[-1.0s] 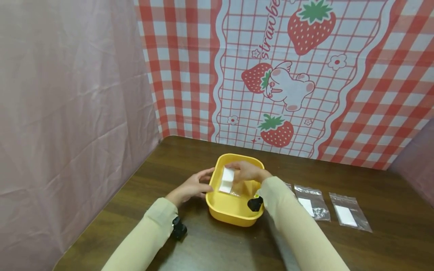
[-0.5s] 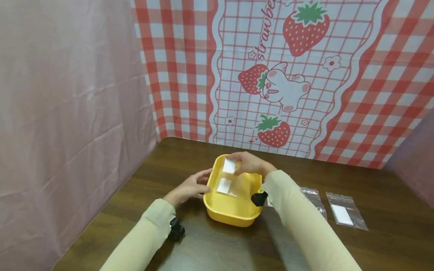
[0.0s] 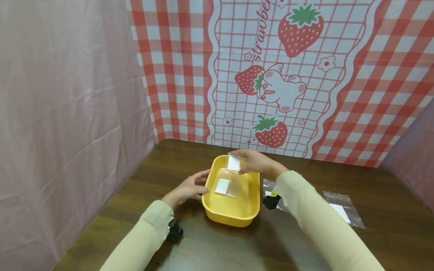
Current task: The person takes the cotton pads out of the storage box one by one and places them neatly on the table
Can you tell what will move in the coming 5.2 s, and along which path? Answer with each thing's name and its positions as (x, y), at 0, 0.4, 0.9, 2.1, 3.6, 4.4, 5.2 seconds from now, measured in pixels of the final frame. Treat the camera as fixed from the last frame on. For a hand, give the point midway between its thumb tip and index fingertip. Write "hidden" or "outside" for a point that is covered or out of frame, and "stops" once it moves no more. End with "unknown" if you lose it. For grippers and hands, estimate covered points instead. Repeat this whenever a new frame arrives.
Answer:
cotton pad in clear zip bag: (237, 163) (247, 167) (264, 169) (280, 227) (273, 237) stops
right hand: (238, 163) (248, 166) (264, 169) (279, 224) (278, 214) (271, 188) (256, 168)

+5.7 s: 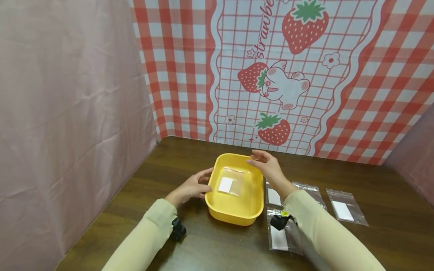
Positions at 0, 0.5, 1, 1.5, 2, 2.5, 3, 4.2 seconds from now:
cotton pad in clear zip bag: (230, 183) (230, 183) (230, 183) (230, 183) (228, 183) (229, 180) (231, 173) (242, 167)
right hand: (253, 155) (244, 151) (234, 159) (229, 174) (230, 185) (231, 179) (232, 172) (242, 165)

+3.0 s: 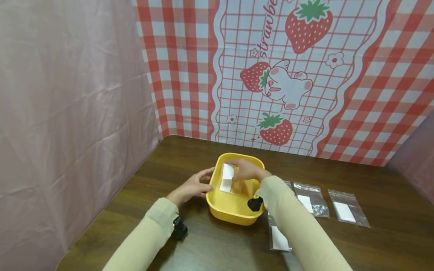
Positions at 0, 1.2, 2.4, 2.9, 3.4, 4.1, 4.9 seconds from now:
cotton pad in clear zip bag: (232, 172) (244, 166) (284, 196) (309, 218) (324, 236) (322, 240) (316, 243)
right hand: (233, 172) (243, 165) (280, 195) (305, 218) (320, 236) (317, 242) (301, 209)

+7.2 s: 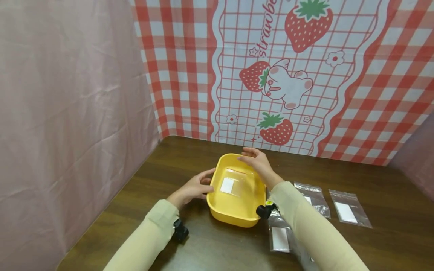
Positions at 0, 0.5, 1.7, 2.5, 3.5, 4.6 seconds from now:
cotton pad in clear zip bag: (233, 184) (233, 184) (232, 177) (240, 169) (269, 183) (339, 240)
right hand: (244, 153) (233, 169) (236, 177) (242, 167) (270, 182) (339, 236)

